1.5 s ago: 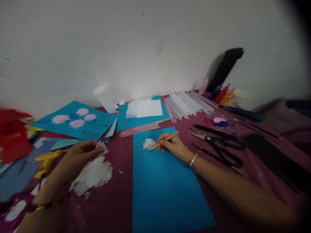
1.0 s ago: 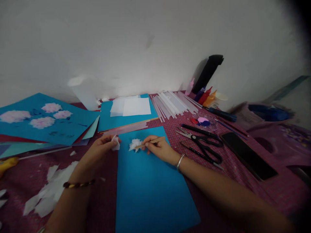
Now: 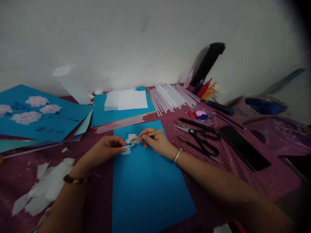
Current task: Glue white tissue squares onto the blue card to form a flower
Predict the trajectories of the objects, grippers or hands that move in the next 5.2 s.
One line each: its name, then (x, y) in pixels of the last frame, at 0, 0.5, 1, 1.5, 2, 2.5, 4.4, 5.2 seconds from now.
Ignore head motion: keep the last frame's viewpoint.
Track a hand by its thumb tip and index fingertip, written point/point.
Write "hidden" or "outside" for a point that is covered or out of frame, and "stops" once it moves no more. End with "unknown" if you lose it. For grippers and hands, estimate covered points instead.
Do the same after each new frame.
flat pointed wooden stick: (146, 135) (149, 141) (145, 145) (137, 149) (146, 135) stops
left hand: (128, 148)/(125, 149) (128, 145)/(128, 143) (125, 143)/(127, 139) (124, 143)/(126, 140) (125, 141)/(125, 139) (127, 146)/(125, 144) unknown
right hand: (142, 136)/(140, 138) (144, 141)/(141, 143) (139, 147)/(135, 148) (138, 153)/(136, 155) (140, 136)/(141, 139) stops

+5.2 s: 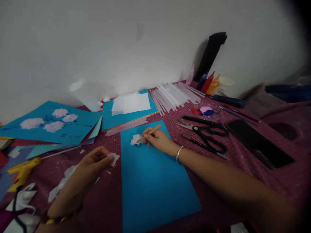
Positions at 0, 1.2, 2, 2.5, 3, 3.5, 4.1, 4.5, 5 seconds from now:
flat pointed wooden stick: (148, 134) (153, 132) (142, 145) (156, 130) (154, 129) (153, 129) stops
white tissue square: (113, 159) (136, 144) (133, 142) hidden hidden hidden hidden hidden hidden
white tissue square: hidden hidden hidden hidden hidden (73, 159) (122, 152) (129, 147) (130, 151)
left hand: (115, 155)/(107, 160) (133, 146)/(133, 141) (128, 143)/(131, 140) (93, 141)/(95, 139) (83, 160)/(86, 157) (73, 156)/(70, 160) (122, 151)/(120, 149) (129, 141)/(128, 142) (130, 159)/(128, 154)
right hand: (144, 135)/(143, 137) (147, 132)/(146, 134) (141, 148)/(140, 151) (149, 130)/(150, 133) (148, 129)/(149, 132) (149, 129)/(149, 131) (149, 128)/(149, 129) (149, 128)/(149, 129) (146, 128)/(148, 130)

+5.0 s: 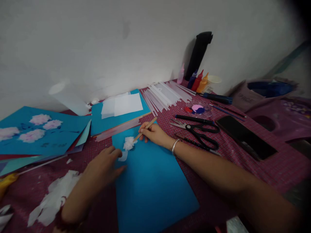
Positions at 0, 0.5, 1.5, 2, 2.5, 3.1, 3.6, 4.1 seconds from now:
flat pointed wooden stick: (145, 129) (145, 129) (146, 132) (149, 130) (146, 130) (147, 131) (128, 140) (98, 155)
white tissue square: (123, 156) (123, 156) (128, 146) hidden hidden hidden hidden hidden
left hand: (123, 165)/(122, 160) (125, 157)/(122, 161) (122, 138)/(122, 138) (120, 140)/(121, 139) (73, 151)/(74, 152) (125, 141)/(123, 144) unknown
right hand: (140, 130)/(141, 132) (139, 130)/(141, 131) (140, 134)/(141, 137) (144, 130)/(145, 133) (141, 131)/(143, 134) (141, 133)/(141, 134) (118, 160)/(113, 152) (206, 144)/(196, 129)

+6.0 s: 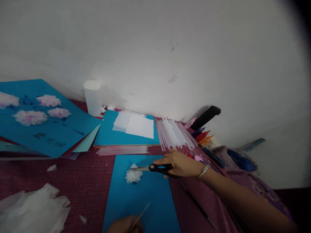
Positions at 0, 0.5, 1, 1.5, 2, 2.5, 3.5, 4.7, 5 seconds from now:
flat pointed wooden stick: hidden hidden (116, 221) (116, 200) outside (162, 194) (163, 193) (157, 177) (161, 178)
black-handled scissors: (155, 168) (166, 170) (162, 158) (166, 181) (171, 182) stops
white tissue square: hidden hidden hidden hidden hidden hidden (94, 218) (125, 191) (134, 184)
right hand: (163, 177)/(153, 165) (175, 179)/(165, 165) (170, 173)/(166, 155) (172, 205)/(175, 188) outside (162, 191)/(150, 190) (163, 189)/(153, 192) (155, 174)/(148, 177) (160, 175)/(154, 178)

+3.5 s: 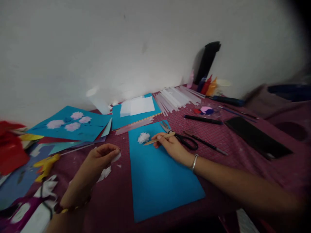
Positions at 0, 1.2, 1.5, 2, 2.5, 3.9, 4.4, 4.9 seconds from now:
flat pointed wooden stick: (160, 138) (157, 132) (160, 132) (156, 137) (157, 140) (159, 136) (159, 136) (157, 139)
white tissue square: (116, 157) (136, 146) (144, 143) (143, 140) hidden hidden hidden hidden
left hand: (121, 150)/(118, 152) (138, 144)/(139, 145) (144, 143)/(143, 139) (142, 139)/(142, 136) (137, 137)/(138, 136) (94, 161)/(91, 167) (87, 159)/(85, 163) (116, 134)/(110, 137)
right hand: (158, 136)/(154, 141) (154, 131)/(150, 135) (157, 130)/(154, 133) (155, 136)/(152, 142) (153, 140)/(148, 142) (156, 133)/(154, 139) (156, 133)/(155, 139) (154, 139)/(153, 143)

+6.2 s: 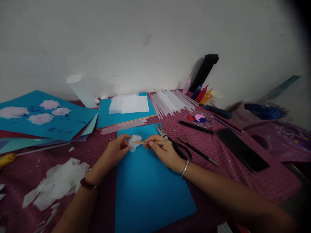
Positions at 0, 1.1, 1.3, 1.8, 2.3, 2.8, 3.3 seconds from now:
left hand: (130, 146)/(131, 140) (100, 134)/(102, 133) (69, 152)/(69, 153) (78, 173)/(82, 174) (79, 185)/(78, 186) (75, 185)/(79, 180) (80, 178)/(73, 183)
right hand: (148, 142)/(144, 144) (151, 142)/(148, 146) (150, 141)/(148, 145) (149, 142)/(148, 147) (149, 142)/(148, 147) (151, 141)/(149, 146) (153, 138)/(151, 142)

